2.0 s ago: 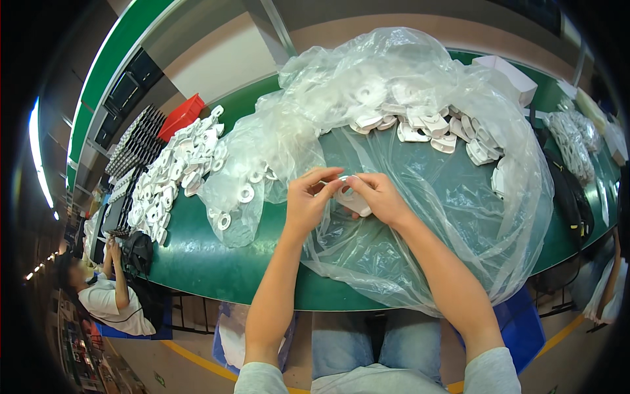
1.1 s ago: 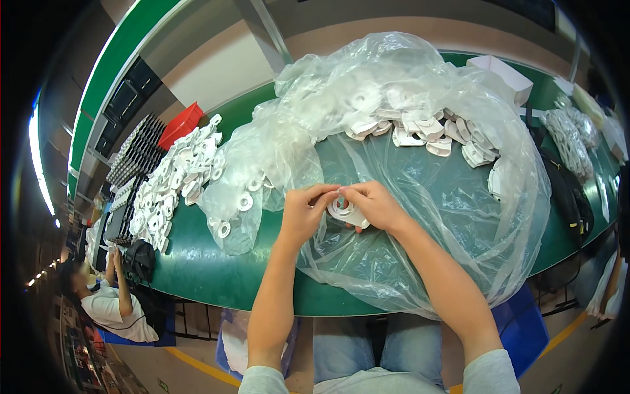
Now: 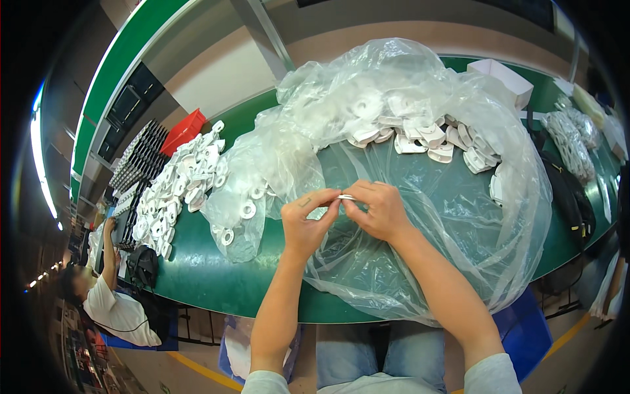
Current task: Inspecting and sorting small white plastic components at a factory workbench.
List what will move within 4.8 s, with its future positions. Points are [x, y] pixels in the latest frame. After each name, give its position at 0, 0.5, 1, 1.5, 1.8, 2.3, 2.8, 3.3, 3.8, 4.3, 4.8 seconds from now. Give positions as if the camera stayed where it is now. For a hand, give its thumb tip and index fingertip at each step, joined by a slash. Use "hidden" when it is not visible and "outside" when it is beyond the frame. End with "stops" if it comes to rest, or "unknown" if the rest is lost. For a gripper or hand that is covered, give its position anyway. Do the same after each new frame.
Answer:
white plastic housing with round hole: [348, 201] [355, 217] [346, 195] [344, 192] [345, 194] [349, 206] [350, 201] [349, 201] [352, 200] [326, 237] [150, 200]
left hand: [335, 201]/[335, 190] [334, 209]/[339, 201] [334, 197]/[335, 187] [336, 204]/[336, 196] [337, 206]/[338, 196] [341, 196]/[339, 180] [349, 206]/[349, 186] [352, 204]/[349, 185] [353, 203]/[349, 184] [307, 227]/[306, 227] [159, 211]/[153, 206]
right hand: [347, 202]/[348, 197] [351, 199]/[346, 209] [349, 196]/[348, 187] [351, 205]/[346, 193] [353, 207]/[349, 194] [359, 184]/[349, 187] [354, 204]/[351, 183] [351, 203]/[351, 184] [353, 203]/[352, 183] [363, 183]/[348, 192] [357, 189]/[349, 194]

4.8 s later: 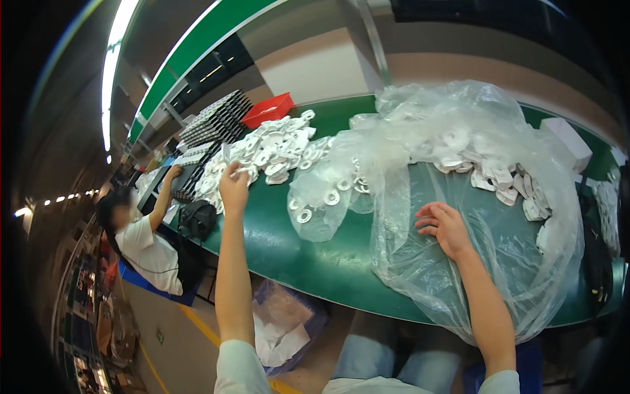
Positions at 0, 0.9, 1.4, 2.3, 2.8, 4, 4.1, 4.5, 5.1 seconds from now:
white plastic housing with round hole: hidden [458, 193] [447, 199] [427, 218] [421, 228] [420, 224] [420, 224] [417, 225] [416, 231]
round white plastic insert: [304, 215] [304, 215] [299, 215] [431, 209] [421, 215] [420, 215] [419, 214] [416, 216] [416, 222]
white C-shaped plastic ring: hidden hidden hidden hidden hidden [354, 193] [352, 192] [343, 207] [399, 224]
left hand: [239, 173]/[233, 167] [353, 206]/[352, 198] [301, 221]/[296, 218] [413, 222]/[420, 216] [413, 226]/[420, 220] [344, 187]/[348, 180] [347, 188]/[350, 182] [340, 195]/[339, 195] [399, 209]/[398, 207]
right hand: [433, 206]/[424, 208] [449, 206]/[461, 200] [459, 206]/[461, 203] [431, 212]/[417, 215] [419, 225]/[406, 232] [419, 215]/[411, 218] [418, 214]/[411, 217] [416, 216]/[409, 219] [416, 221]/[405, 223]

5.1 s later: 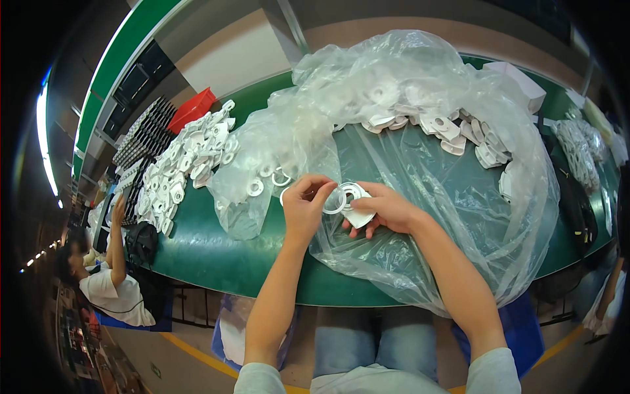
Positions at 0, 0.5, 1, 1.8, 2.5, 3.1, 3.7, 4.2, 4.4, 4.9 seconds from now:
white C-shaped plastic ring: [334, 201] [339, 202] [343, 207] [350, 189] [350, 185] [352, 184] [351, 182] [347, 199] [344, 202] [345, 190]
left hand: [331, 184]/[329, 182] [335, 186]/[335, 184] [341, 190]/[342, 188] [321, 180]/[325, 177] [336, 188]/[338, 184] [336, 189]/[340, 184] [337, 189]/[338, 178] [336, 193]/[339, 187] [338, 193]/[337, 188] [339, 197]/[338, 179]

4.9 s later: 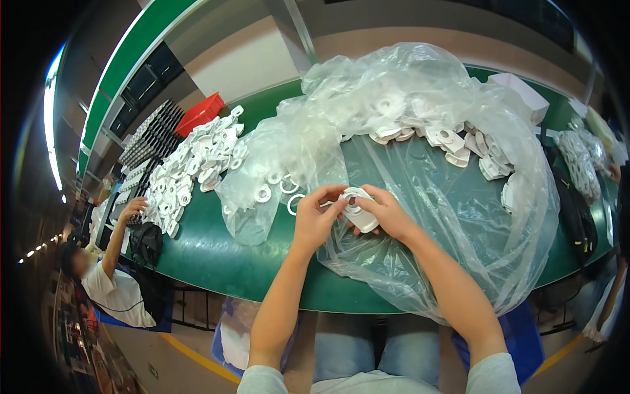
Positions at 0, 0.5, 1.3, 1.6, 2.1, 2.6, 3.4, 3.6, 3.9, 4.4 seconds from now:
white plastic housing with round hole: [359, 210] [362, 204] [363, 204] [352, 201] [165, 196] hidden hidden hidden hidden hidden
white plastic housing with round hole: hidden hidden hidden hidden hidden hidden [420, 165] [425, 159] [369, 189] [368, 198]
round white plastic insert: hidden hidden hidden hidden hidden hidden [218, 197] [308, 170] [358, 175] [359, 185]
left hand: [347, 206]/[346, 188] [357, 214]/[357, 189] [358, 208]/[359, 190] [338, 196]/[342, 195] [172, 191]/[170, 190] [252, 212]/[246, 206] [229, 202]/[223, 198] [309, 187]/[304, 176] [355, 189]/[358, 180] [357, 197]/[356, 188]
right hand: [361, 196]/[350, 202] [366, 211]/[354, 195] [366, 208]/[356, 197] [363, 189]/[351, 191] [370, 183]/[356, 197] [392, 175]/[389, 174] [423, 178]/[425, 168] [429, 171]/[431, 157] [385, 176]/[379, 181] [375, 189]/[368, 193]

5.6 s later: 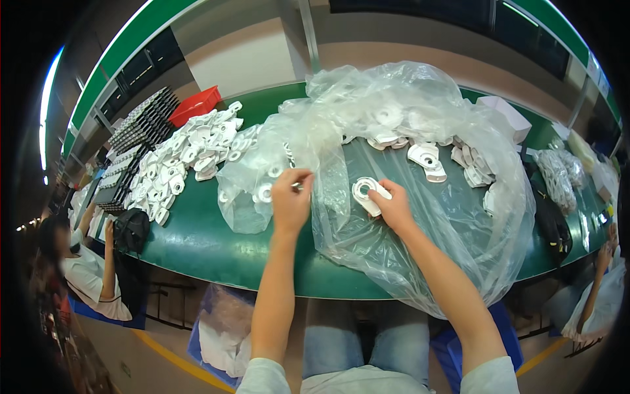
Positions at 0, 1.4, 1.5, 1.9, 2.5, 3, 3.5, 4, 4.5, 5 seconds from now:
white plastic housing with round hole: [370, 195] [357, 202] [359, 202] [360, 202] [360, 205] [367, 192] [364, 191] [364, 195] [362, 201] [364, 202]
round white plastic insert: [365, 189] [351, 195] [353, 195] [352, 196] [352, 200] [360, 185] [358, 184] [360, 189] [360, 191] [359, 194]
white C-shaped plastic ring: [296, 185] [346, 176] [347, 181] [357, 192] [354, 198] [360, 184] [359, 183] [361, 187] stops
left hand: [311, 180]/[309, 177] [340, 191]/[345, 166] [339, 196]/[346, 170] [341, 207]/[356, 179] [341, 212]/[361, 184] [344, 192]/[346, 175] [348, 185]/[349, 178] [349, 186]/[353, 181] [354, 192]/[358, 180] [360, 195]/[359, 183]
right hand: [368, 191]/[368, 193] [359, 192]/[356, 197] [363, 187]/[357, 197] [366, 184]/[358, 198] [360, 193]/[354, 201] [366, 191]/[364, 186] [360, 200]/[355, 187] [359, 202]/[355, 189] [362, 191]/[356, 199] [371, 181]/[358, 196]

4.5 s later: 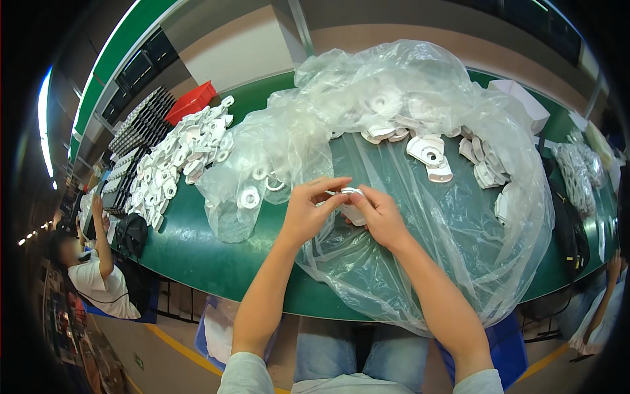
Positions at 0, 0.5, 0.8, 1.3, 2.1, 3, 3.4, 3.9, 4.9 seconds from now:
white plastic housing with round hole: [353, 206] [355, 207] [359, 202] [279, 204] hidden hidden hidden hidden hidden
white plastic housing with round hole: [426, 150] [426, 150] [426, 150] [426, 150] [426, 150] [421, 150] [349, 215] [340, 224] [341, 214]
round white plastic insert: hidden hidden hidden hidden hidden [228, 222] [227, 211] [325, 214] [337, 208]
white C-shaped plastic ring: [350, 192] [351, 196] [353, 191] [267, 198] hidden hidden hidden hidden hidden
left hand: [344, 196]/[349, 182] [351, 199]/[350, 184] [348, 200]/[350, 178] [260, 204]/[256, 194] [396, 292]/[404, 268] [232, 221]/[230, 215] [234, 215]/[229, 212] [312, 227]/[315, 214] [269, 194]/[267, 188]
right hand: [353, 194]/[348, 202] [364, 183]/[350, 199] [363, 192]/[353, 191] [380, 186]/[372, 188] [407, 173]/[399, 176] [430, 156]/[425, 154] [370, 211]/[355, 213] [350, 229]/[347, 193] [353, 220]/[345, 194]

